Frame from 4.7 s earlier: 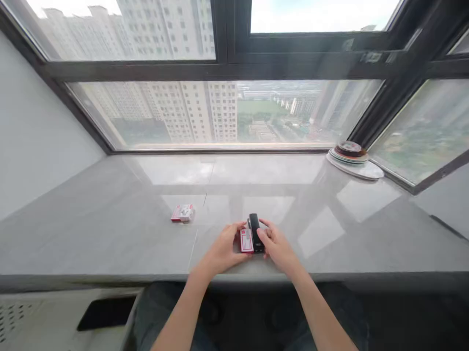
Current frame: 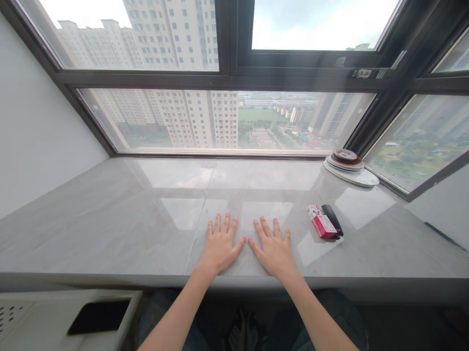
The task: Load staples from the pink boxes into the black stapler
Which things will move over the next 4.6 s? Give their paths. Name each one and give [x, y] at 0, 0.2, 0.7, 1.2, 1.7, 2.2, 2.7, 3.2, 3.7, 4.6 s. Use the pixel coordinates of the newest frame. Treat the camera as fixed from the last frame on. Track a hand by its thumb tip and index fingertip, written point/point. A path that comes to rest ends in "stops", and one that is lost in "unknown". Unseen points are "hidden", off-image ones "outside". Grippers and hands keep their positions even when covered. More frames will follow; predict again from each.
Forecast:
black stapler: [333, 220] [333, 220] [333, 220] [333, 220] [333, 220] [333, 220] [329, 208] [292, 223] [256, 228] [268, 233]
pink staple box: [322, 233] [322, 233] [322, 233] [322, 233] [322, 233] [322, 233] [301, 235] [281, 238] [258, 236] [219, 232]
pink staple box: [322, 229] [322, 229] [322, 229] [322, 229] [322, 229] [322, 229] [302, 231] [281, 233] [246, 228] [191, 219]
pink staple box: [326, 225] [326, 225] [326, 225] [326, 225] [326, 225] [326, 225] [325, 222] [283, 228] [248, 231] [177, 238]
small white patterned box: [314, 212] [314, 212] [314, 212] [314, 212] [314, 212] [314, 212] [314, 210] [278, 213] [230, 215] [228, 208]

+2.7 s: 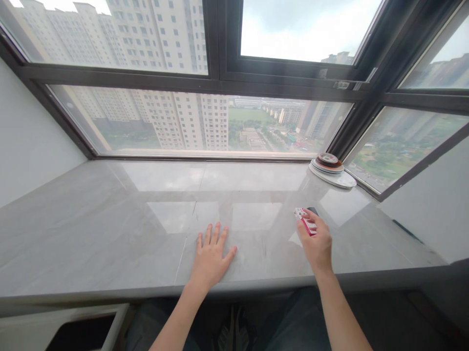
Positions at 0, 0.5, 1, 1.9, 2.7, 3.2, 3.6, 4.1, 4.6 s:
black stapler: [313, 212] [280, 226] [247, 232] [258, 237] [239, 236] [229, 232] [243, 232] stops
pink staple box: [289, 238] [270, 241] [249, 241] [211, 239] [230, 254] [228, 257] [228, 257] [230, 254] [231, 254]
pink staple box: [289, 234] [270, 237] [237, 233] [181, 227] stops
pink staple box: [310, 225] [272, 231] [239, 236] [167, 247] [164, 252] stops
small white patterned box: [300, 214] [267, 217] [222, 221] [219, 215] stops
left hand: [233, 247]/[229, 227] [230, 242]/[227, 229] [226, 234]/[217, 223] [174, 245]/[164, 239] [237, 259]/[238, 248] [236, 264]/[234, 244] [226, 265]/[226, 248] [226, 264]/[226, 252] [223, 262]/[225, 251]
right hand: [303, 222]/[307, 211] [281, 224]/[275, 225] [248, 229]/[245, 232] [254, 240]/[259, 228] [245, 239]/[237, 228] [224, 235]/[227, 229] [269, 221]/[258, 219] [239, 249]/[241, 258] [229, 234]/[229, 236]

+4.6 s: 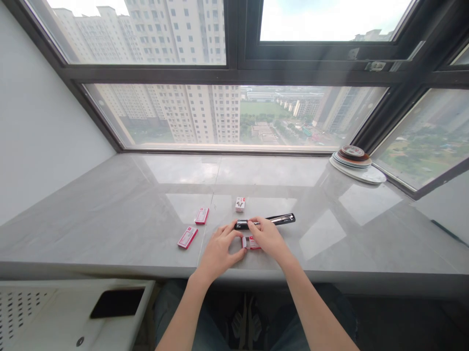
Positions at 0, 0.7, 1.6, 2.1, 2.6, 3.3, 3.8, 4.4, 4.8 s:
black stapler: [264, 221] [261, 223] [263, 223] [257, 223] [250, 220] [260, 225] [267, 229] [214, 224] [197, 222]
pink staple box: [251, 243] [246, 240] [254, 241] [256, 241] [257, 242] [204, 233] hidden hidden hidden
small white patterned box: [240, 204] [240, 204] [240, 204] [240, 204] [240, 204] [240, 204] [240, 203] [204, 214] [187, 212]
left hand: [243, 250]/[245, 240] [241, 248]/[244, 239] [244, 240]/[244, 247] [247, 236]/[247, 227] [259, 248]/[262, 240] [209, 232]/[205, 216] [244, 214]/[240, 199] [206, 226]/[210, 214] [190, 222]/[193, 212]
right hand: [250, 224]/[248, 226] [245, 242]/[247, 245] [263, 244]/[264, 240] [268, 217]/[268, 213] [252, 222]/[254, 218] [258, 222]/[262, 219] [266, 220]/[263, 225] [213, 224]/[210, 218] [195, 223]/[194, 218]

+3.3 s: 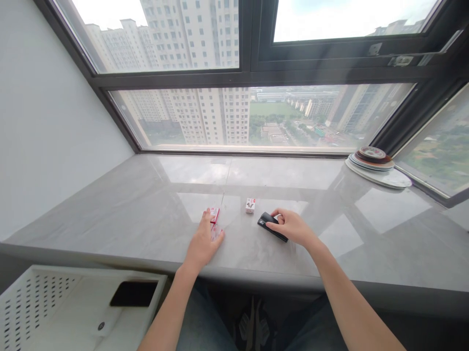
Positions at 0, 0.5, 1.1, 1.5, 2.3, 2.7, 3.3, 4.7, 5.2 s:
black stapler: [272, 226] [278, 231] [225, 224] [209, 221] [212, 221] [212, 221] [212, 221] [211, 220] [263, 220]
pink staple box: [215, 232] hidden hidden hidden [201, 228] stops
small white patterned box: [250, 205] [251, 204] [216, 213] [201, 210] [205, 212] stops
left hand: [220, 231]/[217, 215] [255, 215]/[251, 200] [217, 225]/[221, 213] [202, 220]/[206, 210] [263, 239]/[260, 220] [263, 239]/[259, 220] [261, 239]/[259, 221] [263, 277]/[270, 252] [258, 241]/[261, 227]
right hand: [270, 223]/[273, 221] [277, 222]/[275, 227] [225, 223]/[221, 218] [208, 221]/[206, 217] [280, 241]/[282, 223] [280, 241]/[281, 223] unknown

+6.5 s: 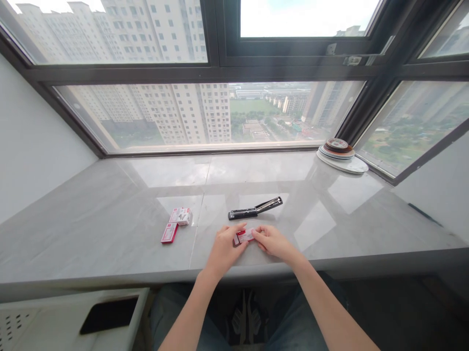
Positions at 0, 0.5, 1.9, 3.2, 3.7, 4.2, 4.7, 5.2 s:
black stapler: [255, 211] [255, 211] [258, 219] [260, 222] [241, 225] [264, 216] [255, 225] [254, 226]
pink staple box: [169, 232] [169, 232] [169, 232] [169, 232] [169, 232] [169, 232] [169, 232] [179, 236]
left hand: [246, 242]/[248, 224] [243, 239]/[245, 222] [240, 229]/[238, 223] [240, 233]/[238, 226] [238, 234]/[237, 227] [245, 244]/[261, 228] [248, 247]/[247, 217] [185, 235]/[178, 226]
right hand: [253, 230]/[254, 240] [257, 228]/[256, 229] [248, 232]/[246, 231] [280, 216]/[276, 214] [245, 229]/[245, 225] [261, 212]/[264, 211] [256, 222]/[254, 216] [259, 223]/[261, 216]

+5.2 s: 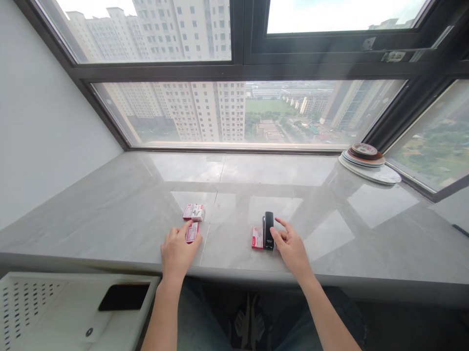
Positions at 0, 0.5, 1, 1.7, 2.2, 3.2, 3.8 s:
black stapler: [268, 230] [268, 230] [267, 230] [266, 230] [267, 231] [264, 230] [289, 222]
pink staple box: [257, 238] [257, 238] [257, 238] [257, 238] [257, 242] [256, 248] hidden
pink staple box: [188, 212] [188, 212] [188, 212] [230, 243] [258, 236] [254, 235] [282, 228]
pink staple box: [192, 232] [257, 235] [257, 236] [257, 236] [256, 239] [254, 245] hidden
small white patterned box: [198, 212] [198, 212] [198, 212] [198, 212] [198, 212] [252, 218] [276, 211]
left hand: [198, 232]/[191, 222] [255, 246]/[261, 226] [223, 211]/[227, 202] [232, 253]/[231, 236] [269, 256]/[263, 227] [248, 211]/[249, 220] [276, 211]/[271, 212]
right hand: [275, 229]/[276, 221] [273, 230]/[270, 223] [272, 230]/[269, 223] [271, 230]/[268, 225] [271, 231]/[266, 233] [259, 251]/[257, 229] [286, 243]/[280, 227]

